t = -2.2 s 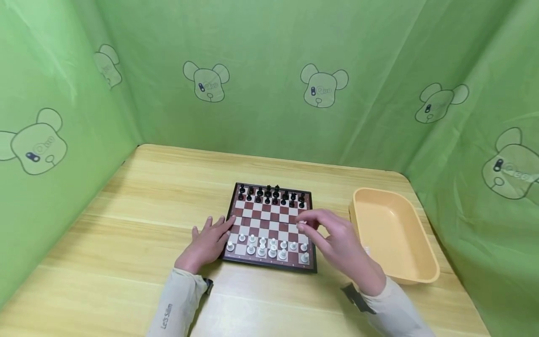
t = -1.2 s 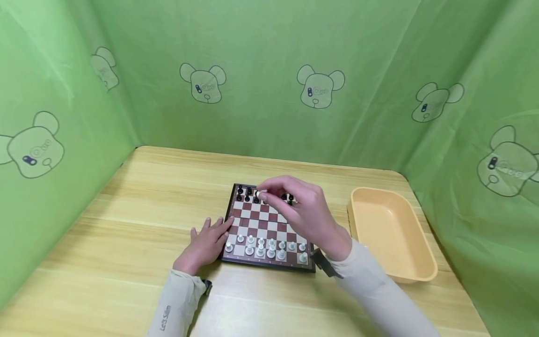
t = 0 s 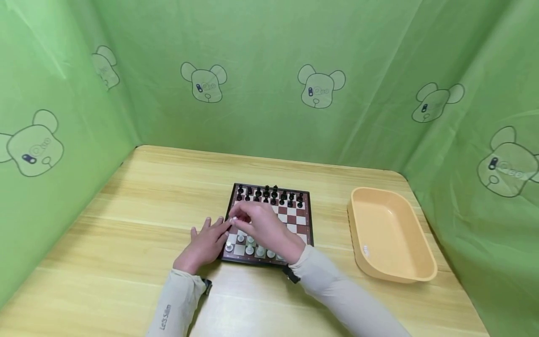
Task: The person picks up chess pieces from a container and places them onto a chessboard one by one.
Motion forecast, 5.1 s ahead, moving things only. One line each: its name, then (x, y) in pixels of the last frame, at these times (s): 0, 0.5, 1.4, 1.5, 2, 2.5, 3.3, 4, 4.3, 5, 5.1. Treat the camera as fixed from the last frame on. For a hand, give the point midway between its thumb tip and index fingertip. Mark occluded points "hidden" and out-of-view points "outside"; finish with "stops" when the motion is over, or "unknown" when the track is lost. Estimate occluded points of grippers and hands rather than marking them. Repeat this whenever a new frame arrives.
white chess pawn: (233, 221) (232, 236) stops
right hand: (245, 220) (243, 229) (242, 232) (242, 232) (246, 228) (317, 215) (376, 244) (377, 248) (375, 247) (373, 239) (378, 232)

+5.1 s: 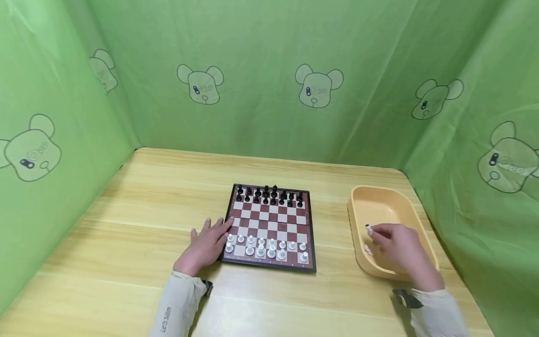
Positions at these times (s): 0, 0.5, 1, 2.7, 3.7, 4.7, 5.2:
white chess knight: (370, 229) (384, 209) (351, 207) (292, 254) stops
right hand: (379, 230) (396, 211) (367, 208) (304, 251) (340, 227) (376, 239) (379, 246)

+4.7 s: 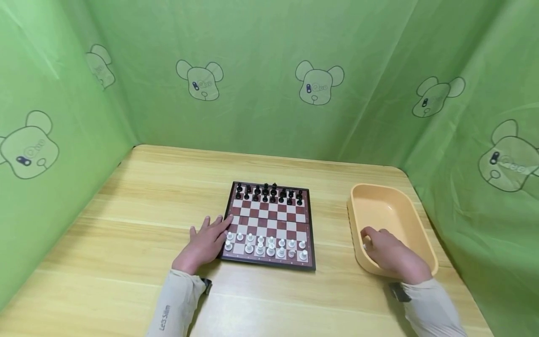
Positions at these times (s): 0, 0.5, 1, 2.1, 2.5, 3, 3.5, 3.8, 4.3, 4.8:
white chess knight: (366, 242) (366, 246) (388, 226) (307, 190) (271, 192) (239, 219) (239, 238) (237, 246) (236, 248) hidden
right hand: (375, 237) (378, 245) (395, 226) (322, 194) (287, 194) (251, 217) (249, 236) (248, 241) (248, 244) unknown

